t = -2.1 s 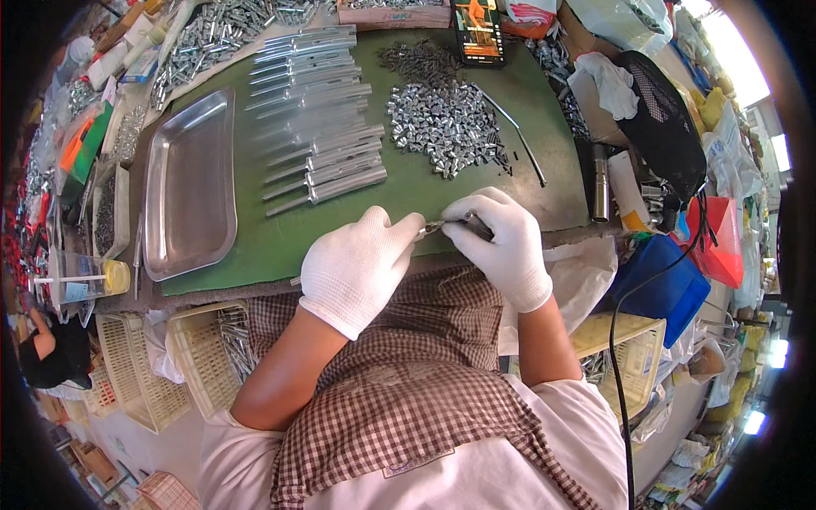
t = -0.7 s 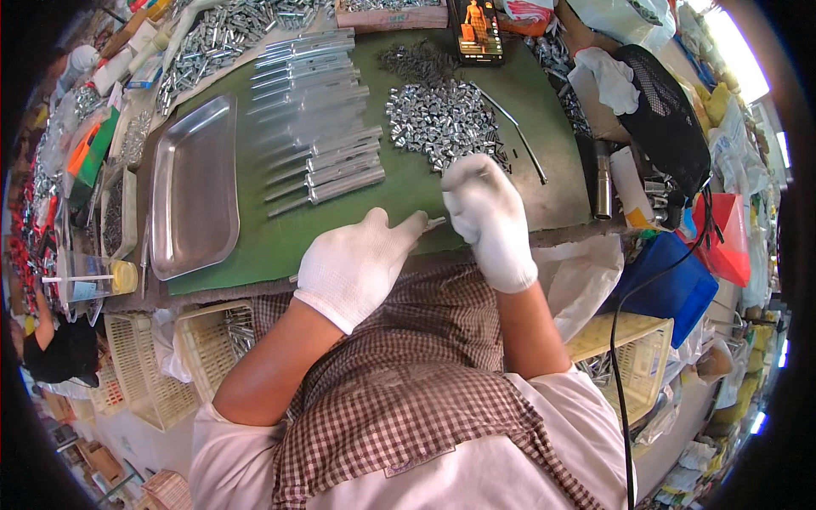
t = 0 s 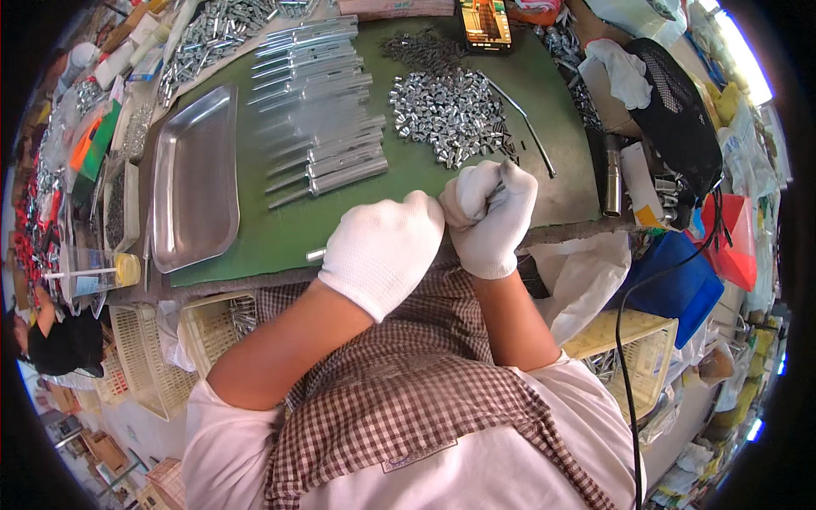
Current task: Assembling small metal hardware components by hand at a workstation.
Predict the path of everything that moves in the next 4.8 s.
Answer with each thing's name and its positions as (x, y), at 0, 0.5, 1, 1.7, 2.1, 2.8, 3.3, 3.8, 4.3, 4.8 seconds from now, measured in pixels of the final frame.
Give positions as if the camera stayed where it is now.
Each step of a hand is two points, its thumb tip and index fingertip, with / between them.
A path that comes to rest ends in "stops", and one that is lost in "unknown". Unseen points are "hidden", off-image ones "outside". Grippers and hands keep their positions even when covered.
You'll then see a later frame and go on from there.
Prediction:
silver metal rod assembly: (316, 255) (226, 337) hidden hidden hidden hidden hidden hidden hidden hidden
small dark metal hand tool: (495, 198) (502, 191) (523, 214) (546, 241) (514, 177) (456, 89) (453, 88) (476, 70) (472, 82) (485, 80)
crumpled grey-white rag: (621, 71) (621, 71) (611, 50) (521, 222) (631, 53) (627, 72) stops
left hand: (412, 232)/(409, 224) (225, 347)/(214, 329) (310, 312)/(308, 296) (279, 341)/(283, 328) (336, 276)/(350, 256) (401, 70)/(409, 58) (414, 77)/(423, 68) (433, 85)/(433, 74) (434, 84)/(430, 79) (442, 97)/(435, 87)
right hand: (509, 162)/(480, 219) (509, 154)/(486, 183) (617, 65)/(619, 54) (541, 230)/(541, 213) (635, 70)/(642, 61) (450, 99)/(460, 88) (455, 95)/(458, 84) (450, 78)/(450, 70) (456, 93)/(454, 82) (460, 93)/(461, 85)

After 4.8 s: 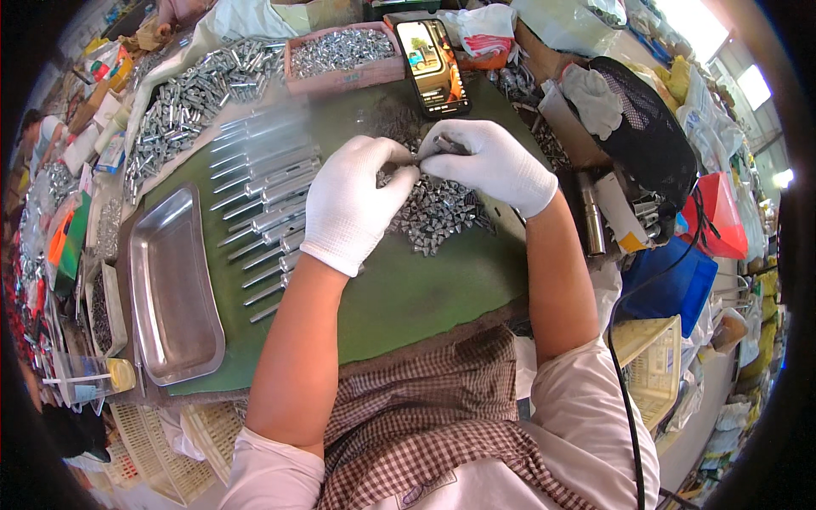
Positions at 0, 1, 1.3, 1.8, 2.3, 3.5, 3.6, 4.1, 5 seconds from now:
small dark metal hand tool: (450, 147) (426, 117) (429, 120) (435, 124) (442, 130) (455, 180) (456, 201) (433, 206) (417, 204)
left hand: (409, 175)/(400, 165) (290, 125)/(296, 111) (300, 124)/(305, 107) (313, 124)/(322, 108) (391, 144)/(391, 123) (414, 166)/(412, 161) (414, 176)/(409, 170) (347, 128)/(350, 119) (341, 124)/(346, 115)
right hand: (427, 167)/(426, 155) (415, 125)/(414, 118) (384, 114)/(395, 101) (396, 123)/(402, 115) (415, 145)/(416, 134) (430, 180)/(432, 170) (441, 204)/(455, 192) (418, 210)/(422, 205) (407, 213)/(419, 209)

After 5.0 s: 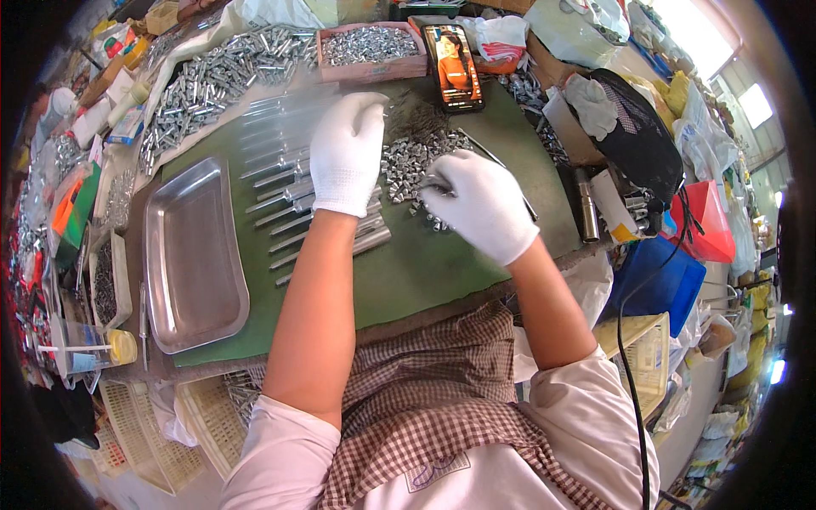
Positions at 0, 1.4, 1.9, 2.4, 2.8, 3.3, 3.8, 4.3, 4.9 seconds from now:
small dark metal hand tool: (437, 184) (476, 131) (470, 138) (469, 139) (470, 140) (478, 133) hidden hidden (486, 135)
left hand: (374, 108)/(377, 101) (427, 144)/(428, 134) (428, 148)/(428, 140) (419, 180)/(413, 168) (429, 148)/(422, 145) (410, 151)/(404, 147) (352, 105)/(357, 102) (358, 109)/(365, 103) (432, 149)/(436, 140)
right hand: (428, 191)/(438, 188) (441, 141)/(438, 137) (439, 148)/(437, 148) (445, 150)/(442, 142) (440, 151)/(440, 147) (461, 144)/(453, 136) (412, 84)/(404, 83) (406, 91)/(406, 88) (446, 149)/(444, 135)

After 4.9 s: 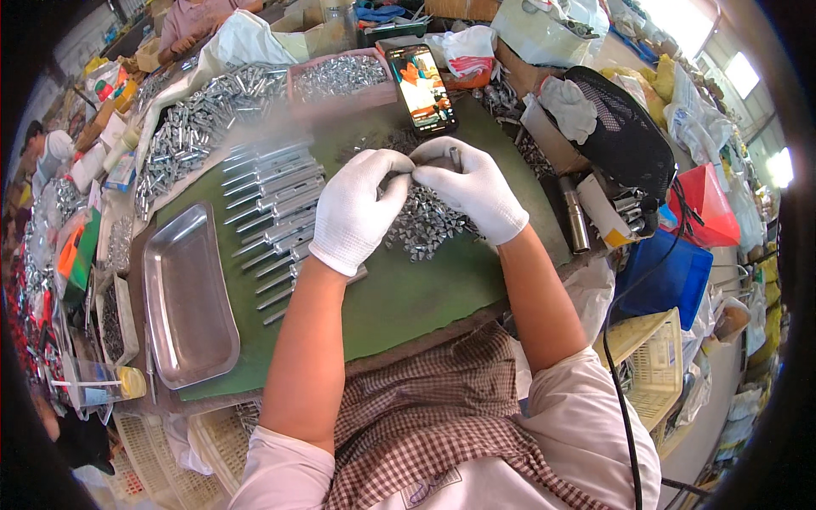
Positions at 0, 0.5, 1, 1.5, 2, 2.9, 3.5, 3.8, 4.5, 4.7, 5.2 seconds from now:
small dark metal hand tool: (455, 158) (435, 175) (464, 154) (452, 165) (448, 168) (464, 175) (450, 193) (471, 243) (419, 144) (396, 154) (399, 142)
left hand: (401, 181)/(404, 171) (393, 172)/(392, 169) (379, 202)/(378, 195) (406, 185)/(404, 169) (402, 183)/(396, 172) (402, 179)/(397, 172) (414, 202)/(406, 200) (424, 255)/(420, 246) (323, 139)/(333, 135) (329, 142)/(336, 138) (346, 144)/(351, 140)
right hand: (415, 178)/(413, 164) (409, 179)/(409, 169) (439, 153)/(436, 150) (422, 171)/(421, 168) (417, 176)/(415, 169) (443, 196)/(441, 182) (435, 211)/(434, 199) (461, 244)/(464, 236) (414, 154)/(410, 147) (399, 161)/(397, 150) (400, 150)/(398, 138)

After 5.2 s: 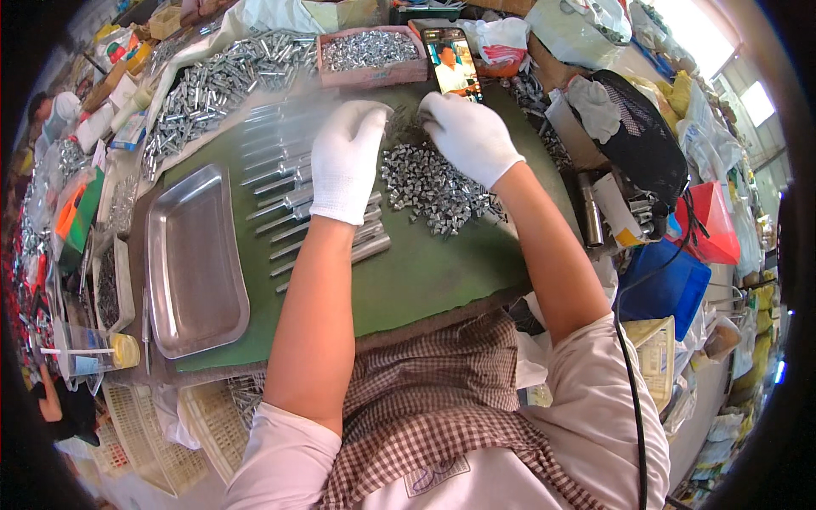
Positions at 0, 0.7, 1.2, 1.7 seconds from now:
small dark metal hand tool: (428, 119) (466, 140) (459, 140) (465, 146)
left hand: (379, 113)/(383, 110) (426, 146)/(424, 138) (430, 149)/(432, 140) (429, 147)/(425, 138)
right hand: (429, 126)/(427, 115) (444, 149)/(443, 148) (441, 145)/(437, 152) (442, 149)/(446, 139)

